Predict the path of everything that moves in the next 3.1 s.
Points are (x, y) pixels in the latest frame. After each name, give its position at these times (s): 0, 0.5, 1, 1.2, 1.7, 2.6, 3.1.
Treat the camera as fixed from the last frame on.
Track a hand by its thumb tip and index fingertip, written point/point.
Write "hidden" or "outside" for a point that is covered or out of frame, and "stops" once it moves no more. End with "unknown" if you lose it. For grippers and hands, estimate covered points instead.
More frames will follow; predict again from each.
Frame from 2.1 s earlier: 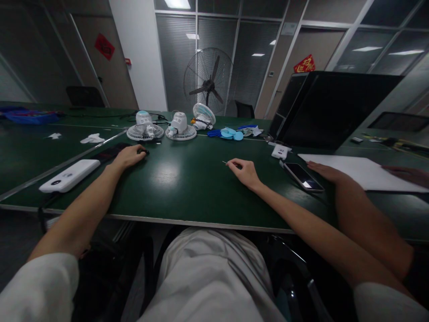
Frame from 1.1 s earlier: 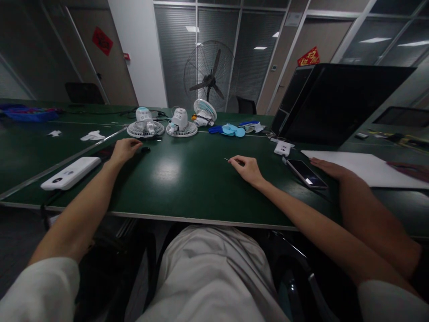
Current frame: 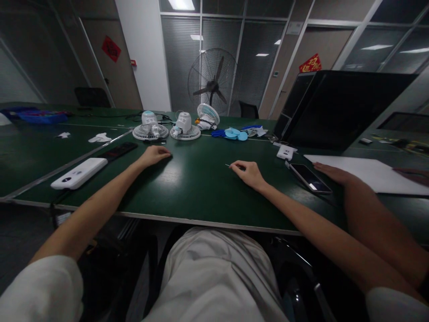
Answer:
thin metal pin tool: (229, 165) (222, 174) (224, 176) (223, 176) (223, 177) (233, 161) (232, 162)
small black component: (168, 157) (214, 172) (213, 173) (213, 173) (215, 173) (149, 151) (142, 151)
left hand: (172, 156)/(171, 156) (217, 178)/(219, 175) (216, 178)/(217, 174) (216, 177)/(217, 174) (216, 175)/(217, 172) (152, 153)/(152, 150) (137, 152)/(139, 149)
right hand: (232, 167)/(230, 168) (227, 177)/(223, 177) (229, 178)/(225, 178) (229, 177)/(225, 178) (228, 178)/(224, 179) (236, 163)/(233, 164) (235, 164)/(232, 165)

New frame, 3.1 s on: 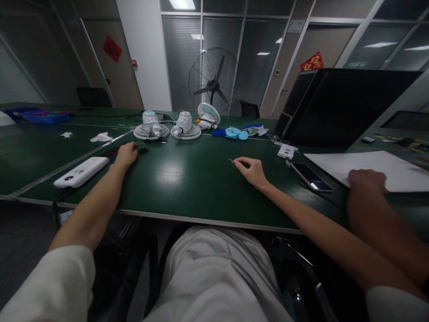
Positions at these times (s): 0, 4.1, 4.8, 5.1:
thin metal pin tool: (232, 160) hidden (220, 171) (221, 173)
small black component: (143, 150) (147, 149) (213, 171) (212, 172)
left hand: (138, 151)/(140, 148) (148, 151)/(148, 150) (213, 175)/(216, 171) (213, 176)/(215, 172)
right hand: (236, 163)/(233, 163) outside/(202, 289) (225, 173)/(223, 173) (226, 175)/(223, 174)

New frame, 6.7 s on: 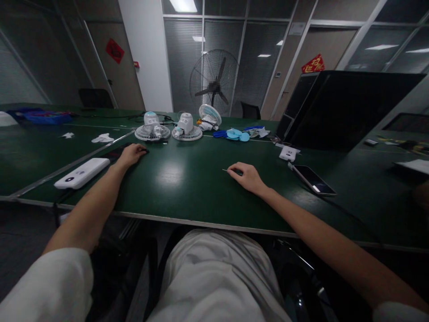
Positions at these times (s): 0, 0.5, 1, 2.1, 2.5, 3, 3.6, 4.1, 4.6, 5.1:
small black component: (143, 152) (143, 152) (143, 152) (143, 152) (143, 152) (143, 152) (143, 152) (145, 151) (160, 155) (211, 173)
left hand: (146, 153)/(146, 152) (136, 155)/(135, 154) (132, 150)/(134, 149) (143, 149)/(145, 147) (141, 147)/(144, 145) (141, 149)/(143, 146) (145, 150)/(144, 148) (146, 152)/(144, 150) (162, 154)/(160, 154) (213, 177)/(215, 174)

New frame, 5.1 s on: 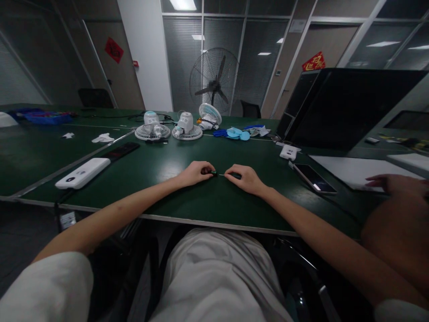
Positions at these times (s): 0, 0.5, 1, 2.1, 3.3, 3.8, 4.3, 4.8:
small black component: (212, 173) (211, 173) (210, 173) (212, 177) (146, 151) stops
right hand: (227, 177)/(226, 177) (224, 177)/(223, 177) (219, 175)/(218, 175) (225, 168)/(224, 168) (225, 170)/(223, 170) stops

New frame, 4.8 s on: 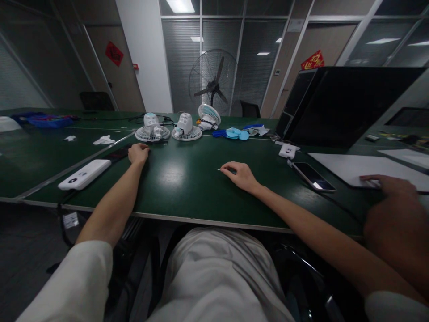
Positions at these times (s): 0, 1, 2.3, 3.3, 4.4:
thin metal pin tool: (219, 169) (219, 171) (221, 172) (219, 169) (231, 160)
small black component: (148, 150) (164, 152) (213, 171) stops
left hand: (149, 151)/(148, 148) (166, 152)/(165, 151) (214, 172)/(217, 172) (215, 175)/(219, 171) (209, 173)/(218, 168)
right hand: (223, 171)/(221, 170) (222, 172)/(220, 172) (225, 172)/(223, 173) (223, 170)/(221, 171) (235, 160)/(233, 163)

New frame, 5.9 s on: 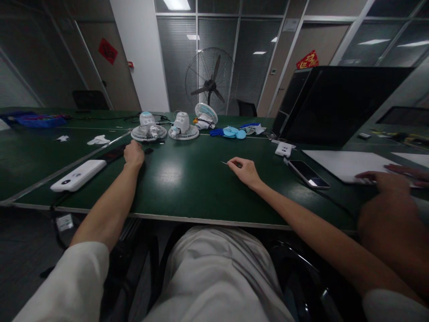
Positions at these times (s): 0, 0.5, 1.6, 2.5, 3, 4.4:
thin metal pin tool: (225, 163) (224, 164) (222, 167) (220, 172) (219, 172) (223, 165)
small black component: (148, 151) (150, 150) (178, 158) (214, 171) (215, 172) hidden
left hand: (142, 148)/(141, 148) (150, 148)/(150, 146) (182, 157)/(180, 156) (213, 174)/(218, 173) (213, 173)/(218, 173) (207, 167)/(212, 162)
right hand: (229, 163)/(228, 166) (228, 164)/(227, 166) (225, 168)/(224, 169) (223, 173)/(222, 173) (223, 173)/(221, 173) (226, 167)/(225, 167)

